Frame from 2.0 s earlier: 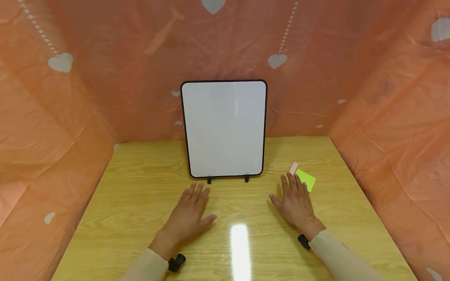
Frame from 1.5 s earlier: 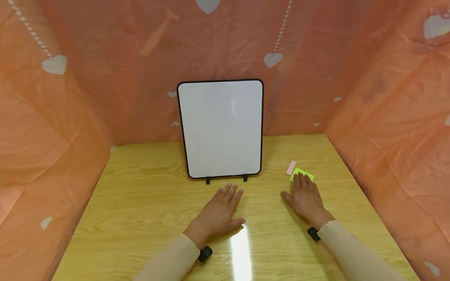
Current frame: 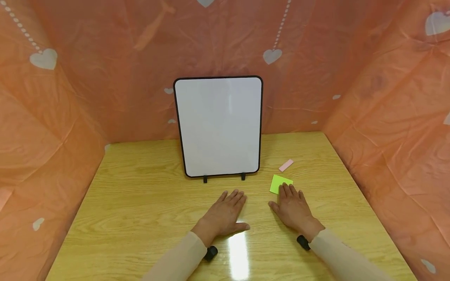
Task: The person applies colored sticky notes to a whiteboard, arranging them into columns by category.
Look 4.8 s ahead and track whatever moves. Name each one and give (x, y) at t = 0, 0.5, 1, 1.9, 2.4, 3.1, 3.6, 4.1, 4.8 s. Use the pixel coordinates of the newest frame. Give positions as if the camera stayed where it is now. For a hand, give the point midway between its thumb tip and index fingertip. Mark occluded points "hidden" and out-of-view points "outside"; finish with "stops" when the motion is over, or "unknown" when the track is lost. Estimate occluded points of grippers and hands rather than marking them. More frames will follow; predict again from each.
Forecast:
neon green sticky note pad: (281, 185) (256, 189) (241, 196) (231, 205) stops
left hand: (245, 211) (229, 207) (222, 209) (224, 214) (221, 216) stops
right hand: (274, 194) (252, 199) (237, 206) (232, 214) (232, 215) (230, 216) (232, 214) (234, 213) (231, 216)

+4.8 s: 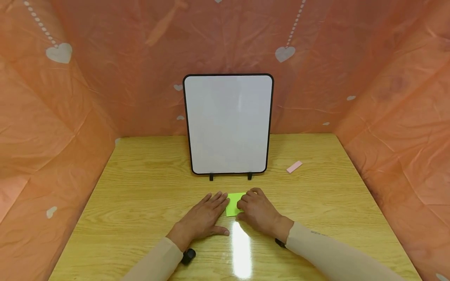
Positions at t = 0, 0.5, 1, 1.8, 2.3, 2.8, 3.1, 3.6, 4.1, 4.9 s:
right hand: (236, 216) (235, 213) (235, 213) (237, 206) (238, 205) (239, 201) (238, 201) (238, 202) (237, 199) (238, 193)

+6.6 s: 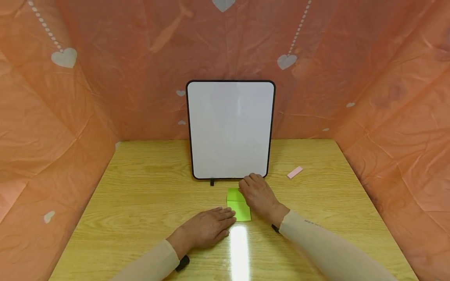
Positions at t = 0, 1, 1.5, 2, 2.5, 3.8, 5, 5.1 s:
single neon green sticky note: (238, 194) (238, 192) (237, 191) (237, 190) (238, 190) (238, 176) (223, 129) (221, 124)
right hand: (239, 190) (239, 187) (240, 185) (240, 184) (241, 185) (243, 175) (228, 133) (226, 130)

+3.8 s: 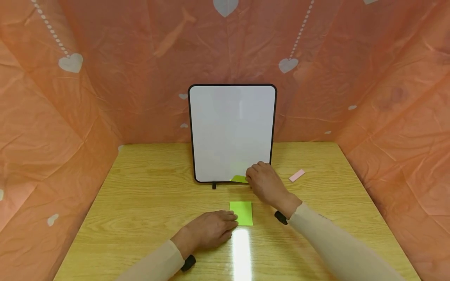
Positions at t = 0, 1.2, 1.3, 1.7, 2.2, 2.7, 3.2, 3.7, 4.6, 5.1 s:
single neon green sticky note: (240, 179) (225, 131) (224, 127) (218, 124) (214, 123) (213, 123) (213, 124) stops
right hand: (245, 178) (230, 136) (228, 133) (222, 129) (218, 128) (216, 128) (217, 130) (215, 129) stops

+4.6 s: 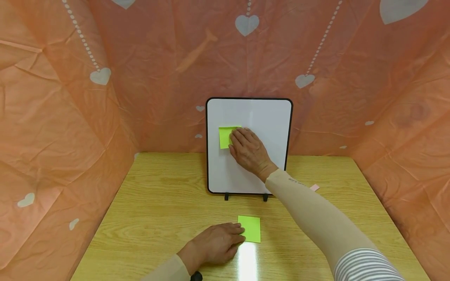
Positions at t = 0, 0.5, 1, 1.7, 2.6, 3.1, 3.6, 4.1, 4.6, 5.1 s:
left hand: (240, 244) (240, 243) (240, 243) (240, 243) (238, 241) (226, 199) (223, 152) (229, 143) unknown

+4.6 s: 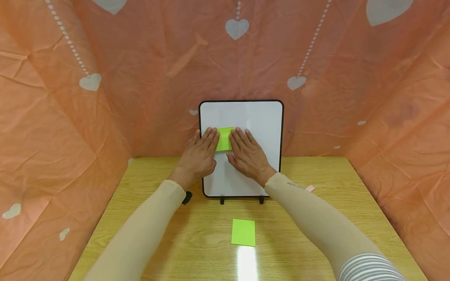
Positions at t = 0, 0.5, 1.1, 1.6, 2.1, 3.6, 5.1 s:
right hand: (227, 144) (223, 140) (225, 140) (229, 139) (227, 140) (232, 142) (236, 143)

